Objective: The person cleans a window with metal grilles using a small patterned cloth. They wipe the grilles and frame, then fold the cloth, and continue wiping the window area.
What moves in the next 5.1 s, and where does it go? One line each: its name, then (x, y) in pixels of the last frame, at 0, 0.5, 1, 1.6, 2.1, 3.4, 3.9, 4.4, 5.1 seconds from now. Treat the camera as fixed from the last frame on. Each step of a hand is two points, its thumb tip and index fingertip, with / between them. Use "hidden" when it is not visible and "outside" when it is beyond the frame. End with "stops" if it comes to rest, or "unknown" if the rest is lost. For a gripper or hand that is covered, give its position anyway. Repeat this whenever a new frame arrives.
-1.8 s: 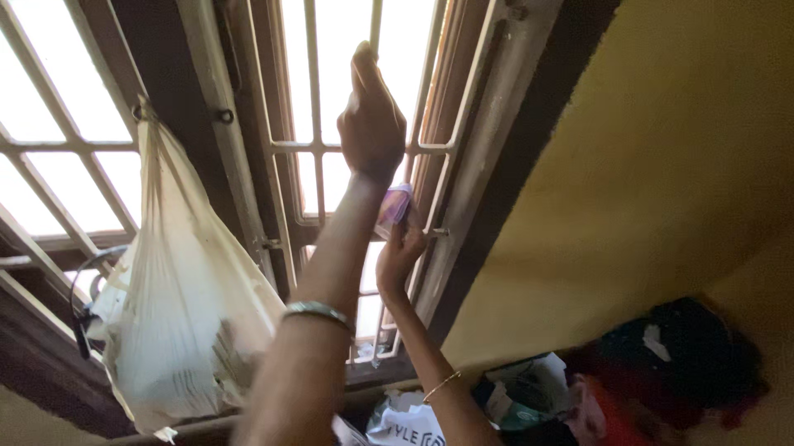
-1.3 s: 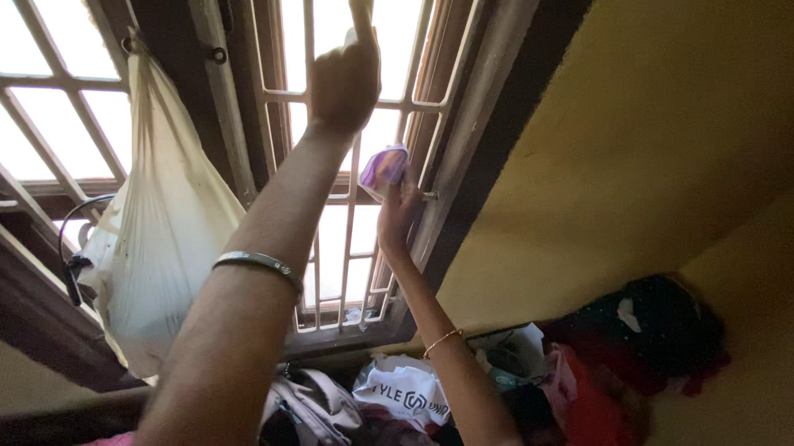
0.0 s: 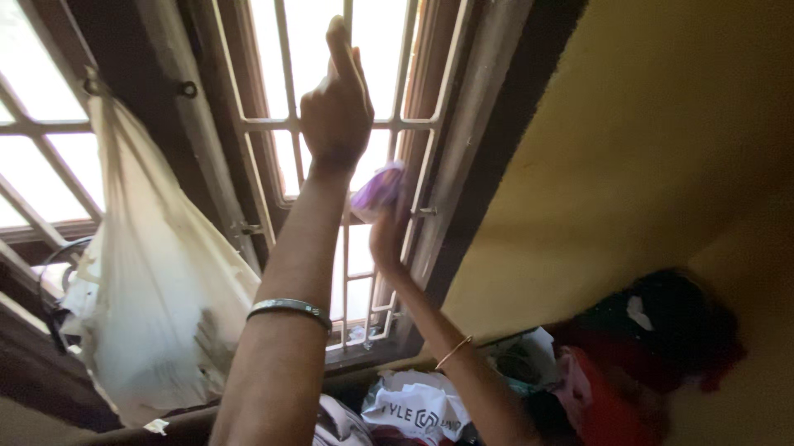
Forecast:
small purple and white patterned cloth: (377, 193) (376, 168) (380, 166) (379, 193) (384, 177) (201, 93) outside outside outside
left hand: (355, 52)/(329, 17) (356, 52)/(331, 18) (354, 56)/(331, 23) (355, 53)/(331, 19) (354, 52)/(330, 19) (200, 137)/(160, 80) unknown
right hand: (386, 185)/(382, 175) (390, 156)/(384, 158) (392, 165)/(387, 155) (382, 185)/(385, 172) (398, 171)/(394, 156) (245, 37)/(187, 12) outside outside outside

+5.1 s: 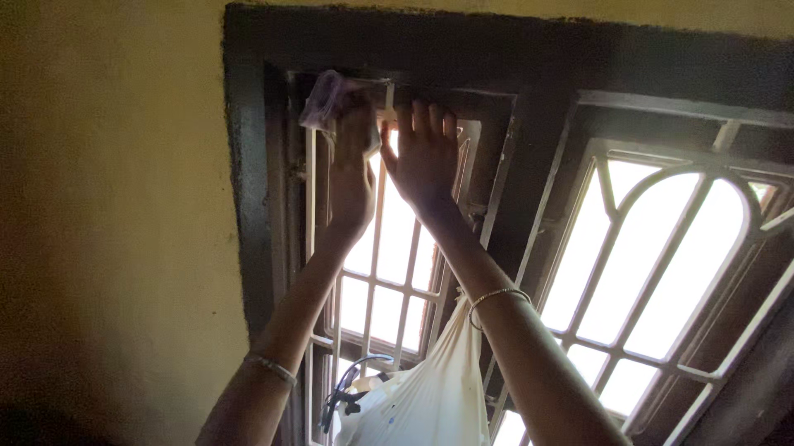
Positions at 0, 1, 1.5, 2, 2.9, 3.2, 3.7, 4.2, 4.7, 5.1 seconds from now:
small purple and white patterned cloth: (333, 105) (327, 91) (309, 93) (301, 106) (315, 137) (313, 134) (319, 136) (327, 176) (325, 164) (335, 183)
left hand: (352, 158)/(349, 121) (355, 121)/(367, 112) (338, 114)/(345, 109) (323, 130)/(325, 120) (350, 145)/(350, 146) (347, 140)/(346, 137) (341, 143)/(345, 141) (331, 188)/(324, 179) (325, 181)/(323, 165) (330, 179)/(336, 174)
right hand: (386, 127)/(405, 106) (388, 125)/(404, 109) (390, 125)/(406, 105) (389, 125)/(405, 106) (432, 178)/(439, 154) (404, 203)/(444, 171) (423, 188)/(409, 198) (426, 187)/(410, 200) (427, 196)/(411, 203) (427, 194)/(411, 203)

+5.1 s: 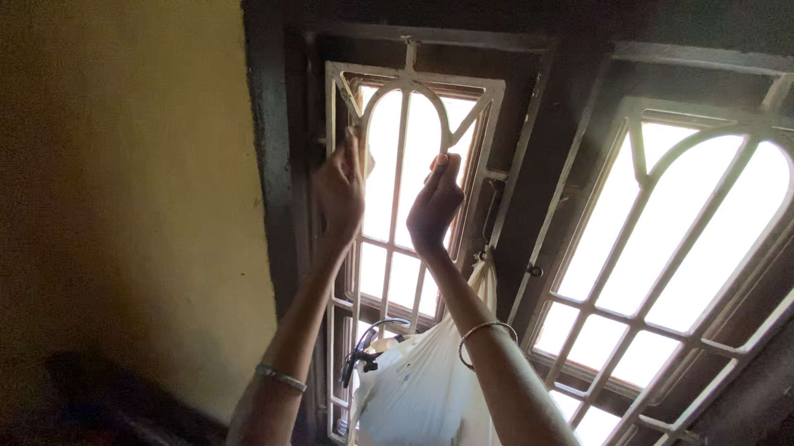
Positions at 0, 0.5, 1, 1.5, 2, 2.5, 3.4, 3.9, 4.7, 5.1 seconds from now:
small purple and white patterned cloth: (356, 151) (338, 156) (349, 156) (374, 152) (366, 202) (370, 145) (375, 184) outside hidden outside
left hand: (351, 147)/(357, 142) (333, 123)/(328, 141) (336, 124)/(352, 163) (371, 142)/(376, 145) (365, 198)/(373, 202) (370, 143)/(373, 143) (376, 202)/(370, 192) outside outside outside
right hand: (447, 162)/(432, 171) (447, 162)/(432, 167) (447, 163)/(432, 169) (446, 164)/(432, 168) (448, 165)/(432, 169) (445, 164)/(431, 168) (453, 172)/(461, 154) outside unknown

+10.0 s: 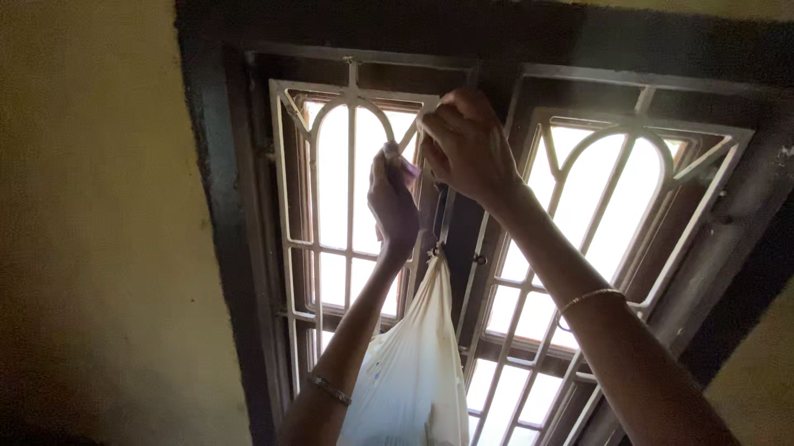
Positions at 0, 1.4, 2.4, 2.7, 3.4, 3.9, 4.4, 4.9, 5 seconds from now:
small purple and white patterned cloth: (401, 170) (382, 232) (424, 237) (417, 256) (331, 173) (327, 178) (329, 178) (330, 225) (331, 222)
left hand: (388, 161)/(387, 144) (371, 225)/(381, 219) (417, 208)/(424, 218) (410, 245)/(415, 239) (316, 165)/(319, 155) (309, 167)/(321, 168) (309, 165)/(324, 171) (314, 213)/(325, 217) (314, 214)/(322, 211)
right hand: (426, 136)/(424, 123) (463, 105)/(442, 75) (453, 133)/(433, 119) (455, 131)/(434, 123) (451, 133)/(437, 132) stops

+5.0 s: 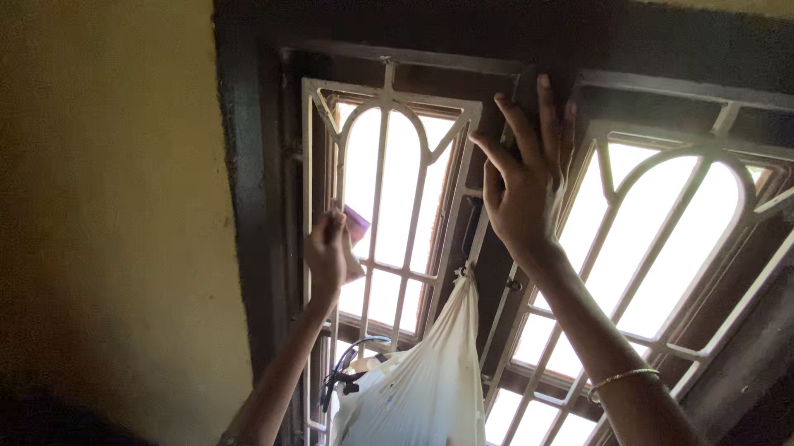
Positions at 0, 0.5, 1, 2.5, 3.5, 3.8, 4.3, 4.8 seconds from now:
small purple and white patterned cloth: (352, 230) (315, 181) (311, 246) (381, 232) (431, 207) (425, 239) (428, 224) (368, 238)
left hand: (335, 221)/(344, 218) (316, 188)/(320, 173) (306, 247)/(303, 235) (362, 227)/(366, 221) (418, 185)/(428, 180) (413, 220)/(426, 218) (414, 206)/(425, 204) (362, 226)/(357, 216)
right hand: (485, 146)/(473, 139) (486, 148)/(472, 141) (483, 160)/(469, 158) stops

